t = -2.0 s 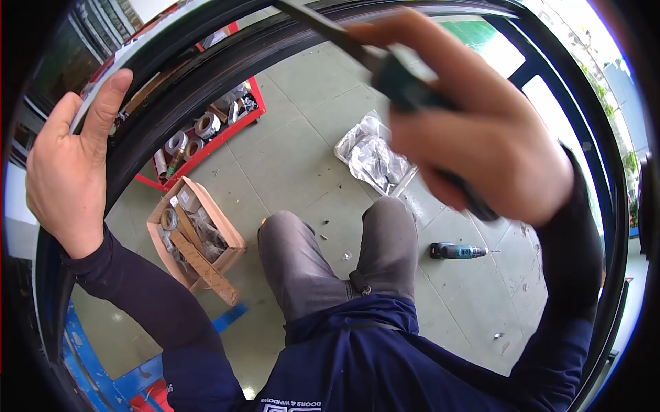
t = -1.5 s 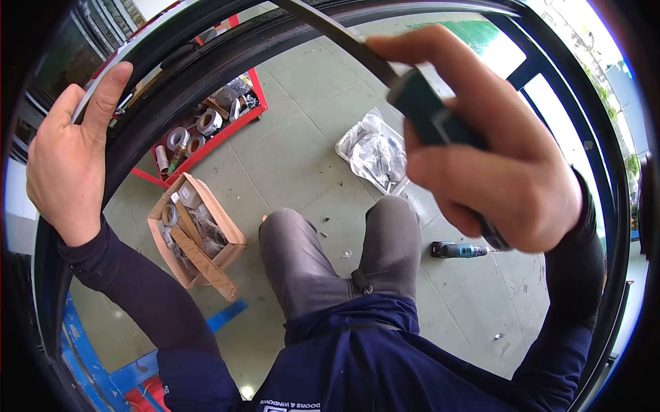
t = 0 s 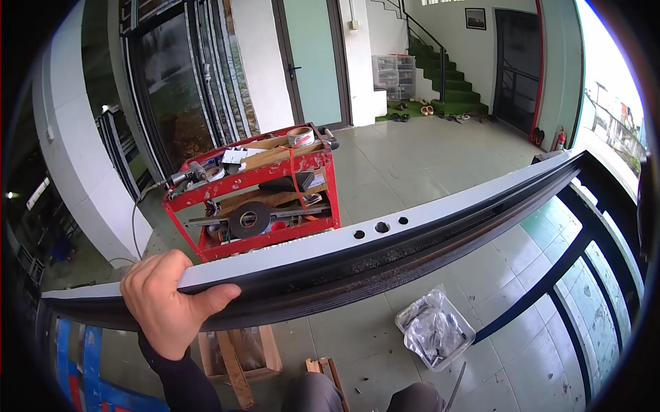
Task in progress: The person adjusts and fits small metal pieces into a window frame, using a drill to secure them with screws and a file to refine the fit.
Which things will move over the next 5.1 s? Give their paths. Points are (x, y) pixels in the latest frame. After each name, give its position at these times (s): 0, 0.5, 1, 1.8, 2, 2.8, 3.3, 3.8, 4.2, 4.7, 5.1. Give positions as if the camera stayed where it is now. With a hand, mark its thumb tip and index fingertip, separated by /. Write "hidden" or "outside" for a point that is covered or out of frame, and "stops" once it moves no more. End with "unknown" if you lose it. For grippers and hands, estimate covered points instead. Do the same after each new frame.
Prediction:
teal-handled metal file: (453, 381) (453, 395) (447, 375) (438, 366) (433, 360) (420, 320) (410, 291) (402, 278) (467, 392) (463, 409) outside

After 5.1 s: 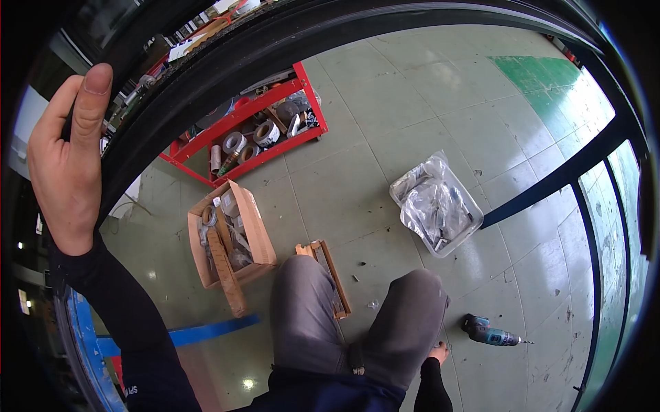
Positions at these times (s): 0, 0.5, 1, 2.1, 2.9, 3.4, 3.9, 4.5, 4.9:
small black fitting piece: hidden hidden hidden hidden hidden (436, 313) (441, 316) (438, 302) (382, 150)
left hand: (107, 75)/(96, 106) (110, 68)/(95, 109) (104, 72)/(99, 86) (111, 47)/(87, 114) (73, 110)/(69, 139) unknown
right hand: (432, 345)/(440, 342) (445, 311)/(434, 307) (413, 292)/(436, 276) (392, 241)/(401, 238) (340, 286)/(344, 288) unknown

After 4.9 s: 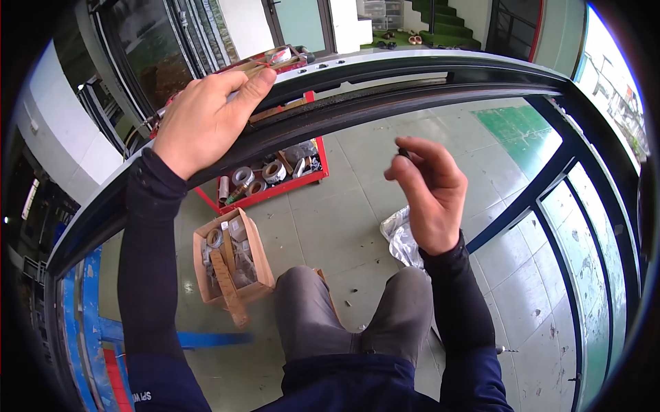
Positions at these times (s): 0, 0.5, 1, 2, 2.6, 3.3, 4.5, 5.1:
small black fitting piece: (403, 153) (315, 100) (311, 98) (312, 96) (312, 96) (312, 94) hidden hidden
left hand: (275, 76)/(240, 103) (320, 48)/(308, 97) (311, 17)/(325, 72) (310, 22)/(322, 71) (310, 31)/(319, 74) (311, 55)/(320, 75) (285, 88)/(301, 66) (273, 89)/(295, 50)
right hand: (398, 163)/(397, 144) (314, 109)/(324, 97) (307, 111)/(315, 101) (309, 110)/(314, 103) (321, 111)/(327, 105) (322, 129)/(334, 111) (338, 89)/(331, 66) (314, 105)/(308, 89)

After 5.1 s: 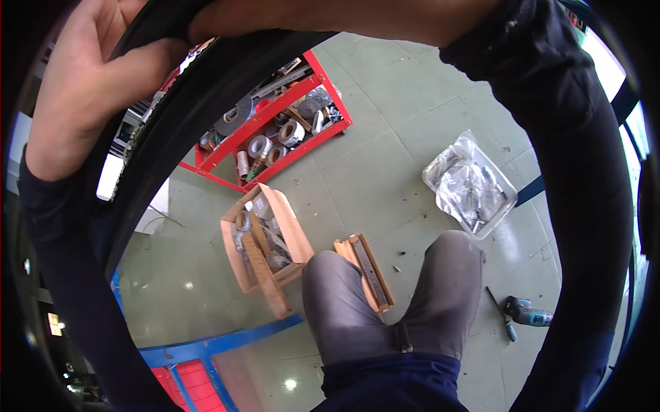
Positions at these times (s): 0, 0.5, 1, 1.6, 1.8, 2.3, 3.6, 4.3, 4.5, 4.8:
rusty flat file with yellow and black handle: hidden hidden hidden hidden (475, 317) (475, 317) hidden (463, 309) (475, 301) (476, 261)
small black fitting piece: hidden hidden hidden hidden hidden hidden (384, 243) (465, 249) (479, 236) hidden
left hand: (150, 59)/outside (139, 61)/(137, 25) (138, 64)/(135, 19) (161, 47)/outside (189, 44)/outside (180, 75)/outside (397, 255)/(381, 217) (463, 250)/(465, 246) (478, 239)/(478, 235) (485, 241)/(486, 240)
right hand: (200, 46)/(170, 27) (184, 66)/(166, 53) (163, 89)/(151, 75) outside (530, 132)/(552, 119) (494, 258)/(496, 254) (434, 252)/(449, 219) (458, 322)/(468, 318) (471, 310)/(480, 304) (480, 282)/(485, 269)

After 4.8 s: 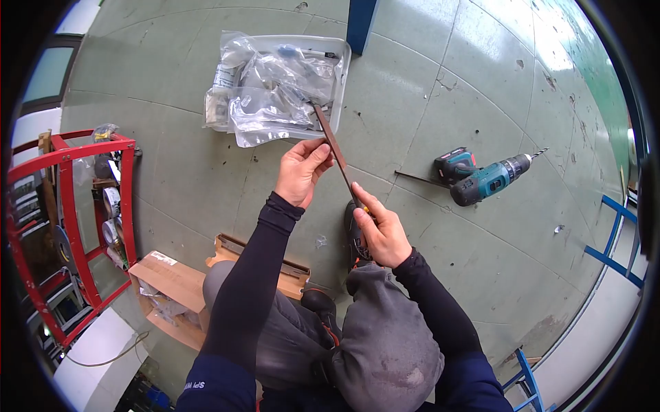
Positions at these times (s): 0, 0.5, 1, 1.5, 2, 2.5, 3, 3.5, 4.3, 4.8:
rusty flat file with yellow and black handle: (343, 171) (323, 188) (312, 183) (314, 186) (302, 195) (293, 200) (295, 198) (297, 190) (300, 194) (298, 204)
small black fitting piece: hidden hidden hidden (284, 195) hidden hidden hidden hidden (261, 198) (250, 197)
left hand: (324, 147)/(326, 142) (295, 175)/(298, 168) (288, 192)/(290, 183) (276, 203)/(279, 193) (271, 205)/(277, 193) (247, 197)/(254, 188) (258, 196)/(259, 185) (267, 200)/(272, 190) (253, 200)/(254, 195) (247, 199)/(249, 198)
right hand: (358, 212)/(355, 185) (338, 234)/(331, 202) (323, 236)/(314, 204) (326, 246)/(318, 215) (315, 247)/(304, 217) (309, 250)/(296, 223) (311, 249)/(298, 222) (310, 243)/(299, 215) (315, 249)/(303, 221) (316, 256)/(302, 229)

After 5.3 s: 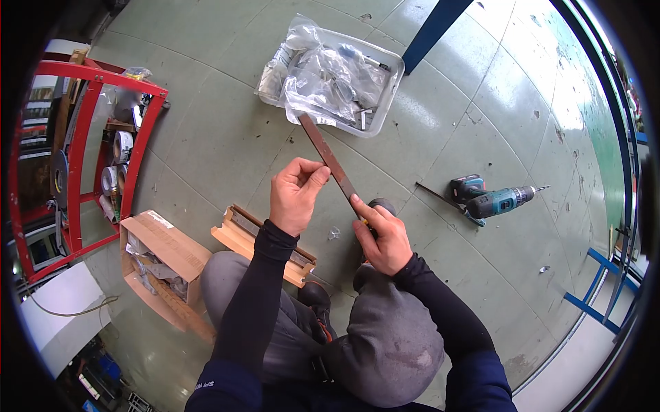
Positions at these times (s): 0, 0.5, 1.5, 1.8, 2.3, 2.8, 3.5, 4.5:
rusty flat file with yellow and black handle: (341, 179) (341, 181) (364, 175) (349, 184) (349, 182) (346, 184) (377, 174) (350, 184)
left hand: (325, 168)/(323, 169) (322, 167)/(320, 168) (331, 177)/(335, 167) (328, 176)/(329, 169) (333, 178)/(331, 171) (328, 177)/(327, 170) (346, 188)/(347, 174) (333, 177)/(335, 168)
right hand: (357, 227)/(354, 196) (358, 229)/(354, 197) (372, 228)/(380, 193) (366, 234)/(370, 195) (361, 229)/(367, 189) (359, 230)/(365, 193) (377, 221)/(389, 188) (359, 225)/(365, 189)

